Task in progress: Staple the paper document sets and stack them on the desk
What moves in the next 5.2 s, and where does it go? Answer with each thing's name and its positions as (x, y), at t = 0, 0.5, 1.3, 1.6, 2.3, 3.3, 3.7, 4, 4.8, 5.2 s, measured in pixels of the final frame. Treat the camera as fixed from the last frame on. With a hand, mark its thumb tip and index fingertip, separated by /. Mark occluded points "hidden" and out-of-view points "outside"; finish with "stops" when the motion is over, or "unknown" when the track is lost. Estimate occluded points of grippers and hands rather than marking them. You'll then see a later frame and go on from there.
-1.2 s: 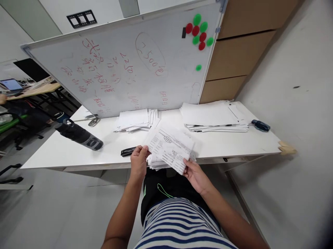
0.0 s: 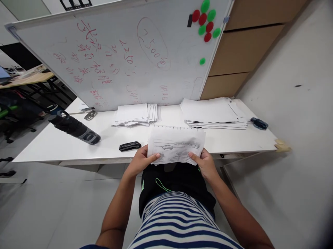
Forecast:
printed form set with oval stamp: (176, 145) (168, 142) (170, 145) (170, 145) (172, 142) (154, 153) (147, 154) (148, 153) (150, 153) (162, 150)
left hand: (159, 156)/(158, 147) (160, 148)/(158, 142) (158, 147)/(156, 144) (157, 147)/(156, 145) (145, 142)/(141, 134) (135, 148)/(133, 143) (134, 140)/(133, 140) (139, 131)/(138, 132) (126, 142)/(130, 145) (126, 143)/(130, 145)
right hand: (190, 153)/(191, 147) (183, 143)/(181, 139) (185, 146)/(183, 143) (184, 147)/(183, 143) (184, 146)/(183, 143) (164, 152)/(162, 150) (156, 153)/(153, 150) (158, 150)/(155, 148) (161, 150)/(158, 150) (176, 147)/(173, 146)

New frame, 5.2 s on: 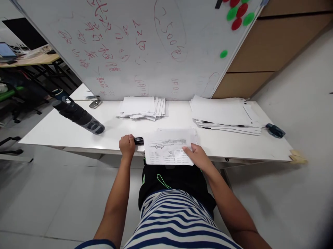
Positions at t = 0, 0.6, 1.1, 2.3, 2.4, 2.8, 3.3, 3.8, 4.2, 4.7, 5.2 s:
printed form set with oval stamp: (168, 148) (177, 144) (179, 147) stops
blank white paper set: (138, 106) (138, 106) (138, 106) (138, 106) (138, 103) (137, 102) (145, 100) (175, 132) (175, 144) (173, 141) (173, 143)
left hand: (131, 136)/(134, 139) (130, 136)/(134, 139) (131, 136)/(133, 139) (149, 109)/(144, 107) (148, 108)/(144, 108) (146, 108)/(145, 109) (145, 100)/(143, 103) (150, 129)/(147, 135) (150, 147)/(150, 147) (161, 146)/(160, 142) (160, 144)/(158, 141)
right hand: (183, 147)/(180, 145) (190, 143)/(187, 142) (201, 140)/(207, 132) (205, 137)/(209, 131) (206, 137)/(210, 131) (205, 137)/(209, 131) (205, 137)/(209, 131) (201, 152)/(187, 145) (194, 148)/(189, 147) (192, 147)/(192, 148) (192, 148)/(192, 142)

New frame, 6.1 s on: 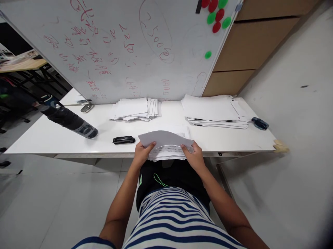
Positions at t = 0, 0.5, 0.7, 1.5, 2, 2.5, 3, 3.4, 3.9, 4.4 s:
black stapler: (124, 140) (125, 139) (127, 142) (132, 147) (131, 147) (131, 147) (134, 145) (132, 144) (131, 144) (133, 141)
blank white paper set: (166, 139) (172, 146) (163, 148) (148, 152) (151, 151) (153, 152) (150, 152) (162, 146) (162, 146) (170, 138)
left hand: (155, 142)/(153, 140) (127, 142)/(124, 135) (128, 143)/(128, 138) (132, 141)/(132, 137) (144, 131)/(142, 130) (144, 133)/(143, 131) (130, 136)/(134, 139) (123, 137)/(129, 143) stops
right hand: (182, 145)/(183, 142) (185, 149)/(186, 145) (179, 149)/(178, 145) (161, 152)/(162, 148) (162, 154)/(162, 146) (162, 156)/(161, 149) (163, 153)/(160, 150) (179, 145)/(176, 145) (180, 145)/(177, 145) (189, 140)/(191, 136)

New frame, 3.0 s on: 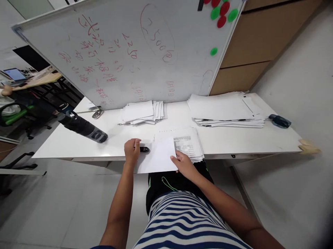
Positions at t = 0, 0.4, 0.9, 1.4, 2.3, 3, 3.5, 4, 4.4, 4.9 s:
blank white paper set: (157, 156) (169, 150) (169, 150) (177, 141) stops
paper set with text block and corner logo: (138, 111) (138, 111) (138, 111) (138, 111) (138, 111) (138, 111) (137, 109) (137, 108) (138, 109) (156, 101)
left hand: (137, 140)/(141, 142) (131, 141)/(136, 146) (131, 142)/(136, 147) (131, 142)/(136, 146) (131, 141)/(136, 146) (151, 115)/(147, 113) (147, 113)/(145, 111) (149, 113)/(144, 111) (145, 110)/(144, 115) (146, 112)/(151, 109)
right hand: (170, 156)/(168, 153) (186, 148)/(184, 149) (188, 149)/(185, 148) (197, 143)/(199, 138) (198, 144)/(198, 139) (209, 134)/(208, 132) stops

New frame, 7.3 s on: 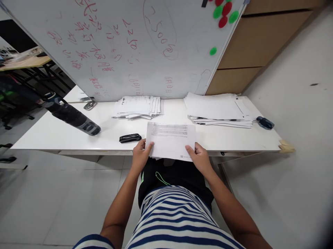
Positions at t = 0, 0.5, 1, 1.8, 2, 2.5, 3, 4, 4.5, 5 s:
paper set with text block and corner logo: (171, 141) (166, 144) (156, 145) (152, 147) (152, 147) (152, 146) (154, 146) (164, 144) (167, 136) (173, 138)
left hand: (152, 143)/(150, 141) (134, 140)/(130, 136) (137, 145)/(131, 140) (133, 145)/(132, 142) (133, 145)/(133, 138) (144, 126)/(141, 125) (145, 126)/(142, 125) (127, 135)/(131, 140) (126, 135)/(130, 140) (124, 132)/(126, 137)
right hand: (187, 146)/(186, 147) (180, 146)/(179, 148) (169, 145)/(168, 146) (165, 147)/(164, 146) (164, 148)/(163, 147) (166, 147)/(164, 144) (165, 148)/(164, 144) (180, 144)/(177, 143) (181, 138)/(179, 140) (195, 133)/(197, 130)

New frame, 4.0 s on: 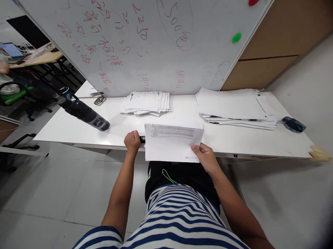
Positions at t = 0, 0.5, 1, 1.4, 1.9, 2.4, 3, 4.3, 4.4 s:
black stapler: (142, 140) (140, 133) stops
paper set with text block and corner logo: (173, 143) (176, 135) (183, 138) (183, 138) (183, 138) (183, 138) (183, 138) (183, 138) hidden
paper set with scattered writing: (144, 102) (144, 102) (144, 102) (144, 102) (144, 102) (143, 99) (143, 97) (176, 113) (187, 124)
left hand: (135, 132)/(139, 137) (134, 132)/(138, 137) (132, 128)/(134, 133) (138, 113)/(138, 116) (157, 105)/(150, 104) (154, 103)/(150, 105) (151, 103)/(149, 105) (154, 120)/(162, 112) (157, 127)/(163, 119)
right hand: (191, 144)/(187, 143) (192, 138)/(189, 139) (207, 133)/(209, 129) (210, 131)/(211, 127) (211, 130)/(210, 126) (210, 130)/(210, 126) (210, 130)/(210, 126) (213, 134)/(210, 124) (211, 137)/(205, 124)

